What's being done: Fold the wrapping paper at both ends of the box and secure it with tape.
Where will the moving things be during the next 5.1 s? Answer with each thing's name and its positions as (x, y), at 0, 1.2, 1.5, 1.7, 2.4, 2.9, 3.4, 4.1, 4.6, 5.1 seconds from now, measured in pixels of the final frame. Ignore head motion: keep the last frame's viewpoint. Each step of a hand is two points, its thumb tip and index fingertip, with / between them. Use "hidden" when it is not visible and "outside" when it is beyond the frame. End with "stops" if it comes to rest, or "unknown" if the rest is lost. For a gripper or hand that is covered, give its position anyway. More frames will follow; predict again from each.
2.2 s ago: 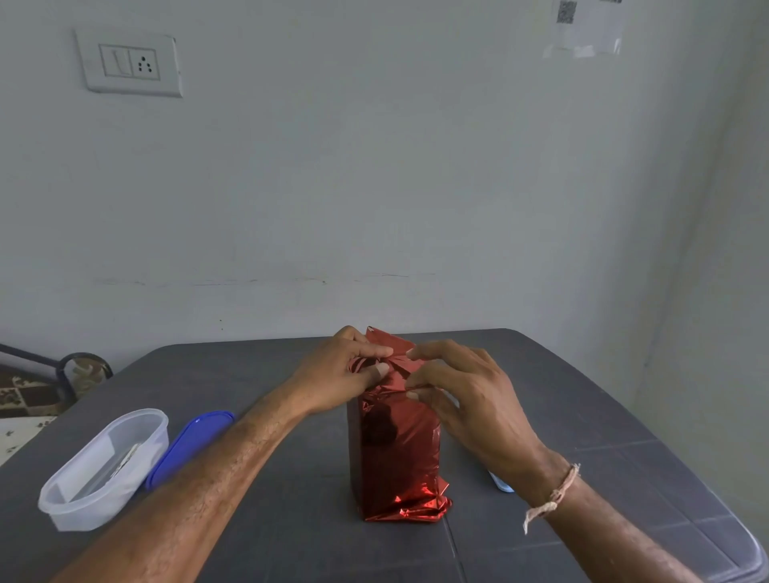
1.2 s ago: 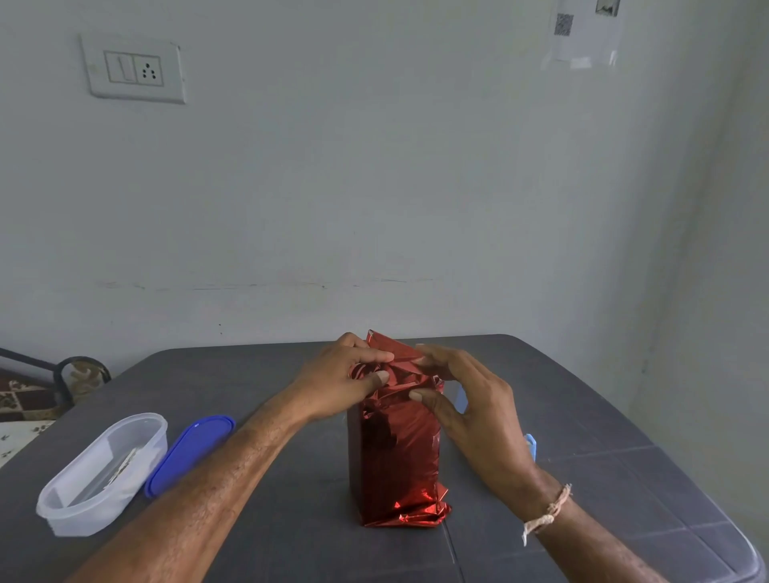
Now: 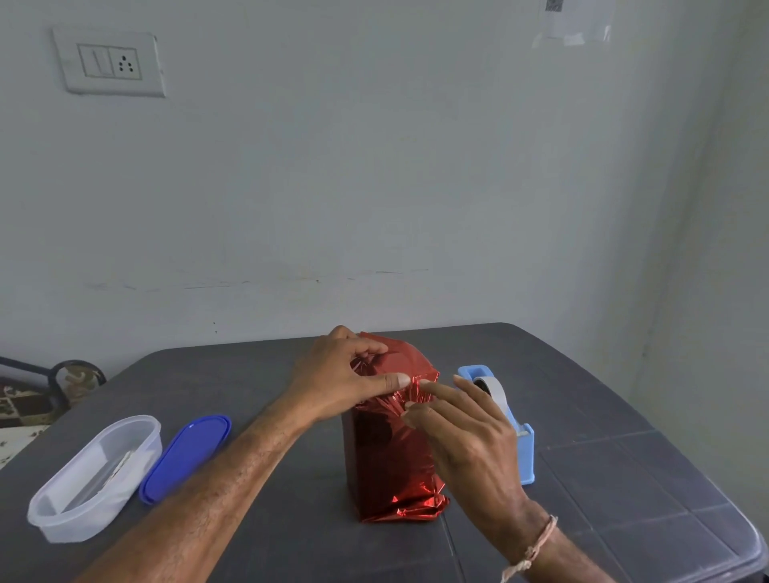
left hand: (408, 380)/(391, 346) (409, 391)/(396, 364) (410, 391)/(392, 358) (409, 393)/(390, 356) (413, 395)/(394, 360) (405, 386)/(399, 350) (393, 392)/(382, 330) (380, 417)/(372, 369) (375, 399)/(368, 385) (404, 385)/(391, 337)
right hand: (419, 407)/(411, 417) (394, 398)/(391, 342) (409, 326)/(413, 350) (394, 343)/(406, 368) (405, 337)/(400, 340) (400, 399)/(390, 349) (398, 394)/(384, 356) stops

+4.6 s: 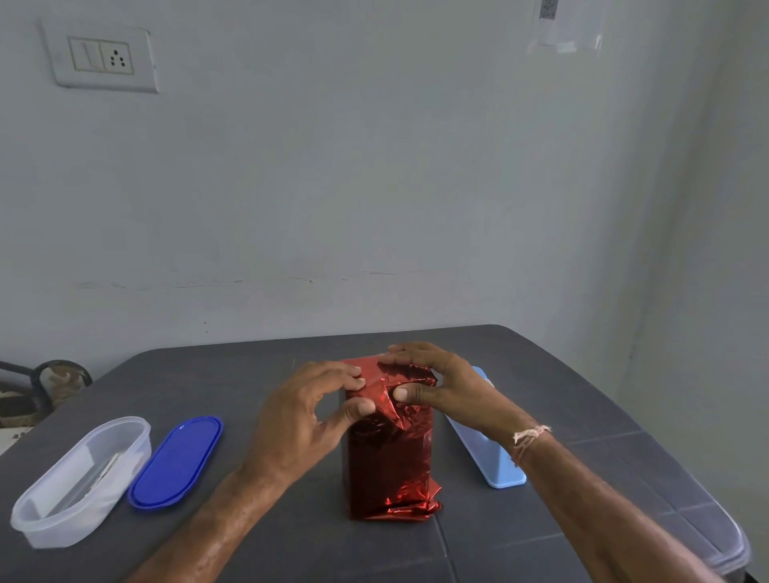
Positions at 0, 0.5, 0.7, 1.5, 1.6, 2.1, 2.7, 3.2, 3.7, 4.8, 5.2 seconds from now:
piece of clear tape: hidden hidden hidden hidden hidden hidden hidden (510, 430) (510, 462) (381, 354) (375, 364)
left hand: (372, 399)/(364, 386) (400, 385)/(387, 337) (400, 391)/(401, 357) (402, 392)/(387, 352) (401, 395)/(388, 353) (404, 392)/(392, 352) (402, 394)/(389, 355) (405, 392)/(390, 353) (400, 396)/(387, 358) (404, 394)/(389, 358) (405, 392)/(392, 359)
right hand: (393, 391)/(383, 356) (393, 393)/(384, 353) (395, 397)/(393, 338) (489, 383)/(493, 379) (505, 408)/(513, 424) (496, 420)/(508, 428) (505, 427)/(508, 436) (513, 439)/(511, 456) (512, 464)/(511, 480) (382, 356)/(400, 359) (373, 362)/(392, 367)

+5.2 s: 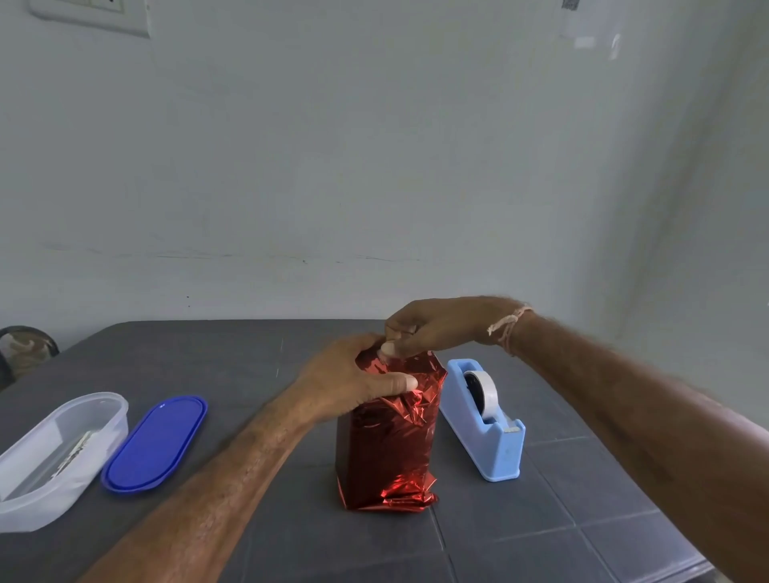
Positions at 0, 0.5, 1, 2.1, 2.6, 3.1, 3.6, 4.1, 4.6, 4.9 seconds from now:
box wrapped in red foil paper: (388, 429) (386, 429) (389, 430) (391, 431) (394, 425) (398, 425) stops
left hand: (418, 382)/(400, 347) (416, 383)/(401, 352) (415, 383)/(404, 357) (415, 382)/(403, 347) (408, 352)/(390, 312) (401, 393)/(382, 357) (413, 366)/(398, 362) (425, 340)/(418, 332) (409, 328)/(410, 304) (425, 337)/(412, 326)

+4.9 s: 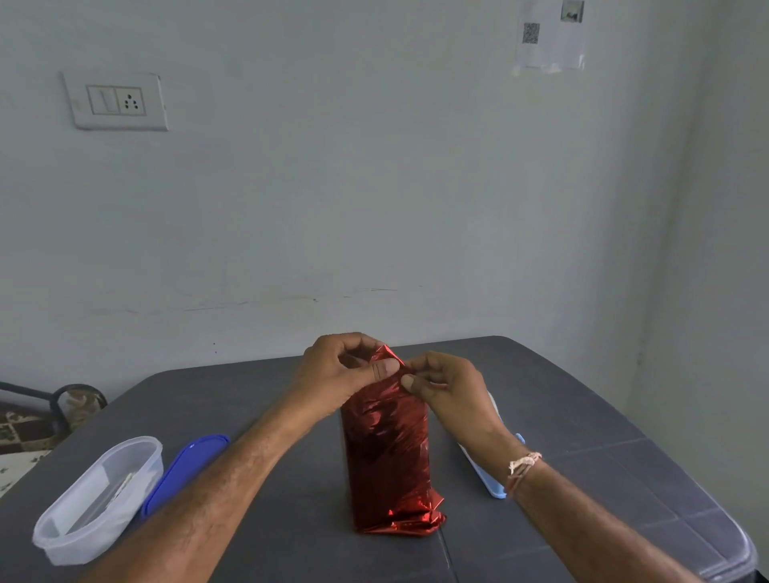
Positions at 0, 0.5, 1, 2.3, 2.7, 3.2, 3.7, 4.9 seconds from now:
left hand: (398, 362)/(390, 353) (387, 353)/(383, 354) (386, 353)/(385, 337) (378, 380)/(360, 374) (370, 382)/(359, 375) (367, 385)/(344, 363) (383, 373)/(357, 360) (378, 374)/(362, 370)
right hand: (404, 379)/(399, 374) (413, 385)/(410, 372) (421, 369)/(414, 359) (391, 368)/(396, 363) (393, 363)/(396, 364) (391, 372)/(395, 374) (391, 368)/(390, 371) (382, 375)/(382, 371)

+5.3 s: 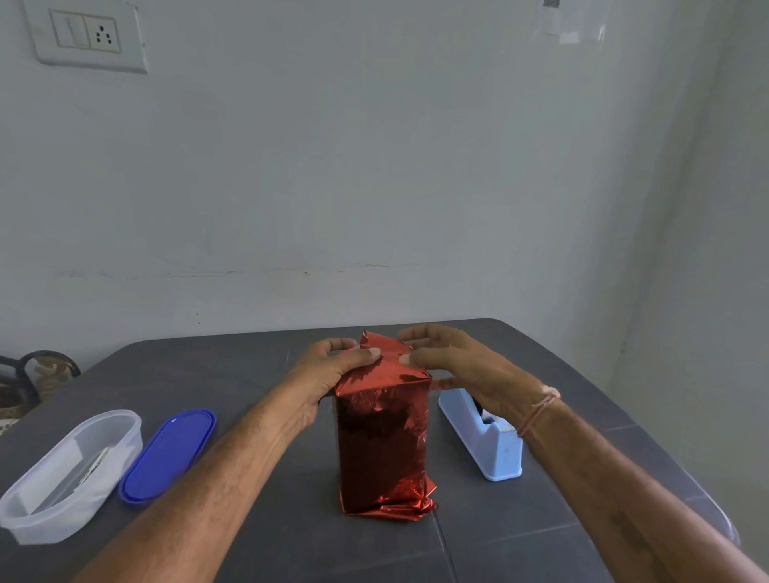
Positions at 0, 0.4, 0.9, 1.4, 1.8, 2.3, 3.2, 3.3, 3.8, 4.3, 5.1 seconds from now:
piece of clear tape: hidden hidden hidden hidden hidden hidden (508, 420) (508, 420) (513, 432) (507, 447) (396, 347)
left hand: (380, 355)/(362, 348) (379, 356)/(360, 350) (380, 359)/(367, 368) (372, 357)/(363, 362) (378, 361)/(368, 368) (376, 360)/(366, 366) (377, 360)/(365, 366) (376, 360)/(366, 365) (377, 360)/(367, 367) (375, 359)/(368, 364) (379, 358)/(371, 371)
right hand: (401, 361)/(398, 340) (387, 357)/(393, 346) (384, 352)/(394, 341) (493, 381)/(493, 387) (498, 415)/(506, 424) (503, 417)/(504, 426) (506, 426)/(513, 441) (508, 427)/(511, 443) (514, 440)/(508, 450) (509, 448)/(506, 453) (393, 345)/(396, 365)

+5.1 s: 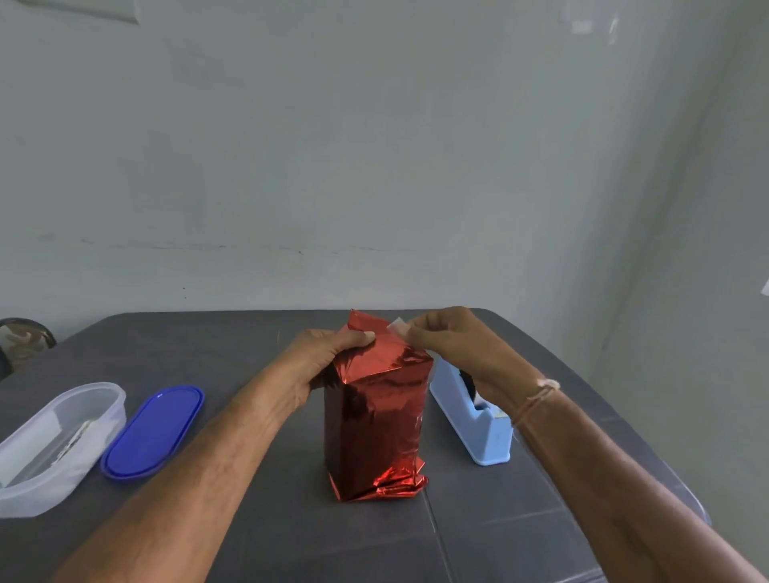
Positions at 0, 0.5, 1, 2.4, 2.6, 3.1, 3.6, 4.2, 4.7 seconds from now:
piece of clear tape: (399, 327) (386, 332) stops
right hand: (396, 324)/(398, 345) (385, 337)/(395, 346) (385, 339)/(410, 317) (506, 398)/(506, 413) (497, 393)/(502, 412) (494, 394)/(496, 400) (497, 404)/(501, 415) (504, 395)/(506, 407) (502, 417)/(506, 429)

